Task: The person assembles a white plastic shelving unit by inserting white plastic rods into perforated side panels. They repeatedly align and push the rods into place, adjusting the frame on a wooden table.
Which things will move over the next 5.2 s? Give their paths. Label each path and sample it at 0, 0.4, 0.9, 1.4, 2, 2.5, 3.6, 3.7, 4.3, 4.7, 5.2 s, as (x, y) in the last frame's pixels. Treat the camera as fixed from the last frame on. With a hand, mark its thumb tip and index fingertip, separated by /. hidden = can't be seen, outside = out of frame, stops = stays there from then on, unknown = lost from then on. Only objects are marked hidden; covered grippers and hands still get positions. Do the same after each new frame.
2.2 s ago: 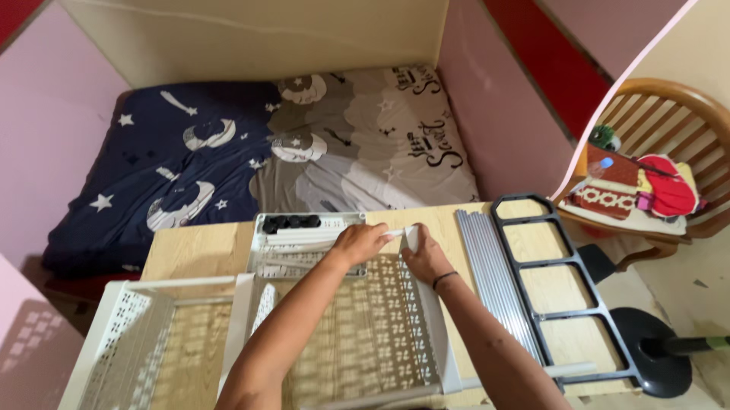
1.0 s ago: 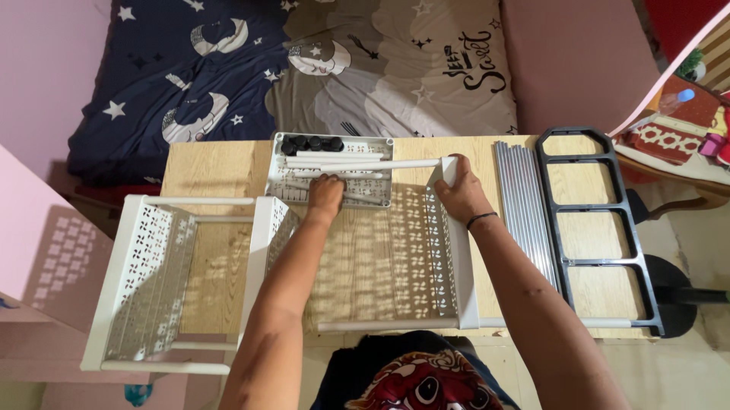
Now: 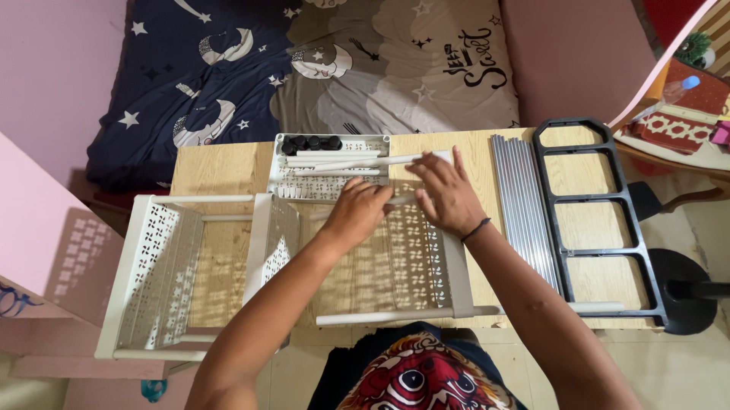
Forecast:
white perforated shelf tray with attached rods: (447, 241) (432, 234) (437, 235) (430, 201) (446, 225) (447, 245) (414, 248) (416, 247) (452, 233) (455, 237) (424, 224)
white plastic rod: (388, 202) (432, 214) (523, 240) (556, 265) (557, 270) (555, 276) (530, 285) (529, 287) (571, 282) (581, 278) (539, 264)
left hand: (389, 207)/(387, 201) (405, 177)/(400, 171) (435, 163)/(412, 161) (439, 234)/(411, 223) (454, 286)/(427, 266) (454, 299)/(427, 282) (428, 309)/(397, 289) (429, 306)/(398, 290) (462, 291)/(433, 274) (473, 302)/(437, 286) (443, 290)/(415, 281)
right hand: (416, 187)/(409, 165) (457, 225)/(458, 215) (533, 252)/(535, 236) (558, 269)/(561, 254) (560, 275)/(563, 261) (551, 279)/(553, 263) (525, 289)/(521, 271) (528, 290)/(523, 271) (564, 285)/(559, 267) (574, 281)/(568, 263) (536, 270)/(530, 252)

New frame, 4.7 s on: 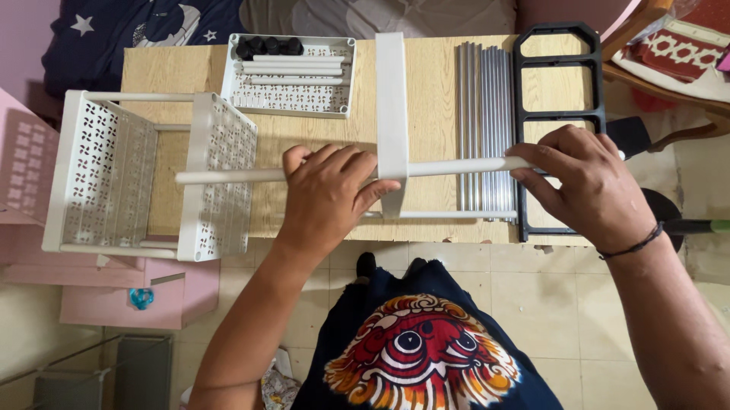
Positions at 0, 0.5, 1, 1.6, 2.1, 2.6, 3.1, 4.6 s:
white perforated shelf tray with attached rods: (391, 123) (355, 105) (357, 109) (358, 115) (359, 112) (356, 113) (359, 112) (354, 106)
white plastic rod: (516, 163) (474, 150) (472, 150) (469, 152) (469, 157) (467, 163) (470, 173) (458, 164)
left hand: (399, 189)/(369, 176) (370, 177)/(341, 167) (371, 176)/(346, 165) (369, 175)/(343, 164) (366, 179)/(341, 168) (359, 182)/(338, 165) (365, 181)/(332, 175) (364, 171)/(341, 163)
right hand: (517, 176)/(513, 156) (479, 164)/(475, 144) (478, 163)/(474, 144) (474, 166)/(472, 146) (472, 170)/(471, 149) (463, 171)/(448, 150) (406, 179)/(417, 171) (373, 162)/(385, 159)

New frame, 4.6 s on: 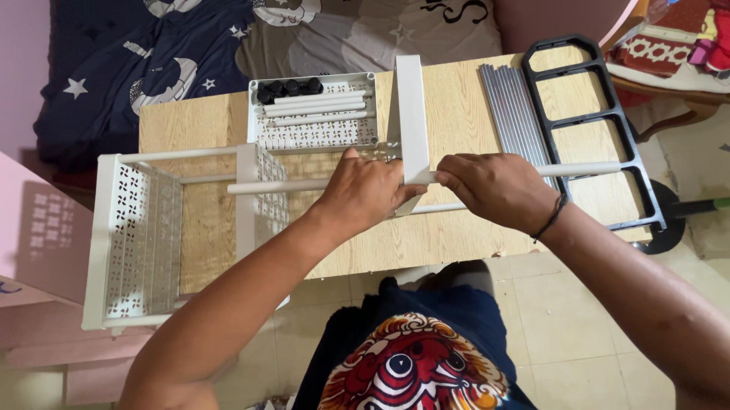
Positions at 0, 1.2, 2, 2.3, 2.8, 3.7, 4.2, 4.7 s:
white plastic rod: (525, 172) (526, 165) (525, 161) (526, 161) stops
right hand: (439, 180)/(445, 177) (445, 174)/(452, 166) (435, 178)/(436, 171) (441, 184)/(447, 163) (443, 180)/(455, 170) (441, 176)/(459, 170) (439, 175)/(450, 165) (441, 177)/(443, 162)

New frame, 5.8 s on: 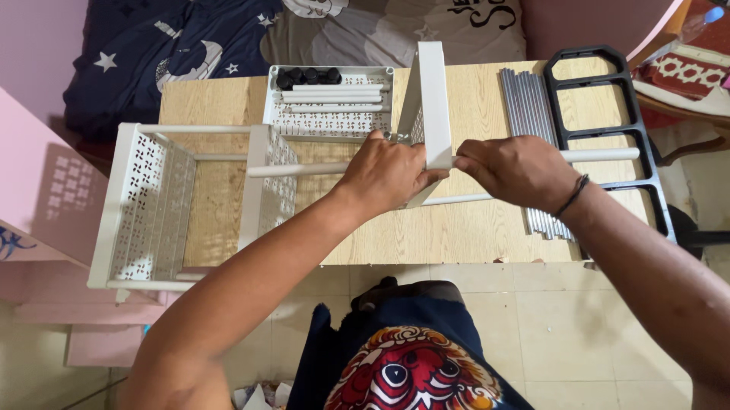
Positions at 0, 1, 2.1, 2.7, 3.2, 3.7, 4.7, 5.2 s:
white perforated shelf tray with attached rods: (429, 120) (428, 126) (435, 147) (436, 138) (436, 145) (444, 137) (434, 139) (443, 136)
white plastic rod: (545, 157) (543, 157) (546, 153) (553, 147) (558, 153) (562, 155) (554, 147) (560, 153)
left hand: (443, 176)/(415, 170) (444, 181)/(416, 179) (443, 173)/(428, 165) (444, 168)/(422, 160) (441, 187)/(437, 173) (432, 181)/(403, 177) (424, 187)/(402, 191) (429, 182)/(410, 175)
right hand: (458, 166)/(469, 162) (455, 170)/(477, 172) (461, 165)/(470, 160) (466, 161)/(478, 154) (472, 174)/(478, 162) (480, 169)/(495, 161) (472, 169)/(486, 162) (475, 170)/(498, 170)

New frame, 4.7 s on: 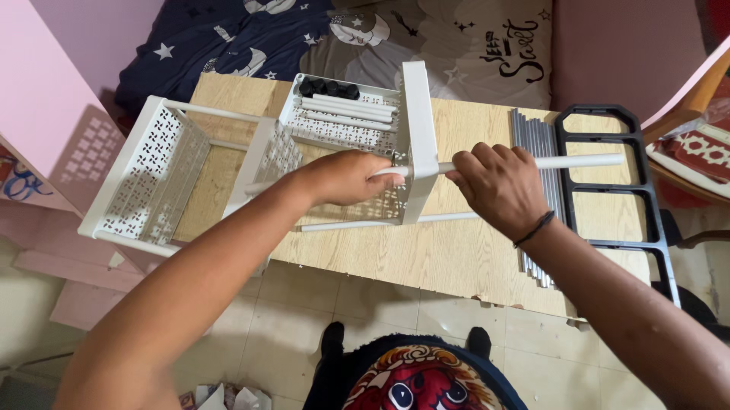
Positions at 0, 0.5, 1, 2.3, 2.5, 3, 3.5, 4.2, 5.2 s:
left hand: (399, 183)/(381, 187) (404, 178)/(389, 169) (406, 174)/(391, 178) (405, 177)/(388, 187) (401, 183)/(390, 180) (402, 180)/(391, 170) (408, 179)/(391, 187) (407, 170)/(395, 168) (412, 176)/(392, 177)
right hand: (448, 173)/(464, 170) (449, 171)/(475, 180) (457, 170)/(461, 159) (458, 172)/(470, 163) (456, 172)/(474, 168) (454, 171)/(466, 163) (449, 176)/(462, 164) (454, 174)/(456, 157) (456, 171)/(467, 164)

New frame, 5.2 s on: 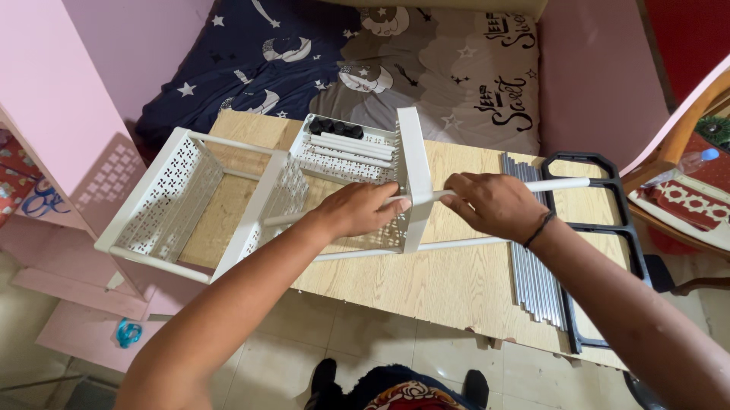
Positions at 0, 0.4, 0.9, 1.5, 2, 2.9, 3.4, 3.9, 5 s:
white perforated shelf tray with attached rods: (413, 177) (413, 179) (416, 176) (414, 175) (419, 175) (416, 177) (417, 177) (417, 178) (420, 236)
white plastic rod: (511, 189) (512, 191) (514, 190) (515, 182) (514, 187) (515, 188) (514, 186) (517, 189) (488, 325)
left hand: (407, 204)/(388, 206) (410, 202)/(388, 216) (409, 206)/(398, 202) (411, 198)/(391, 213) (412, 205)/(399, 203) (413, 206)/(402, 204) (416, 198)/(398, 205) (416, 208)/(405, 209) (397, 318)/(385, 304)
right hand: (444, 201)/(455, 195) (442, 204)/(448, 194) (440, 200)/(450, 198) (448, 198)/(463, 191) (446, 196)/(468, 200) (442, 197)/(459, 198) (448, 201)/(451, 187) (443, 199)/(460, 200) (426, 321)/(434, 313)

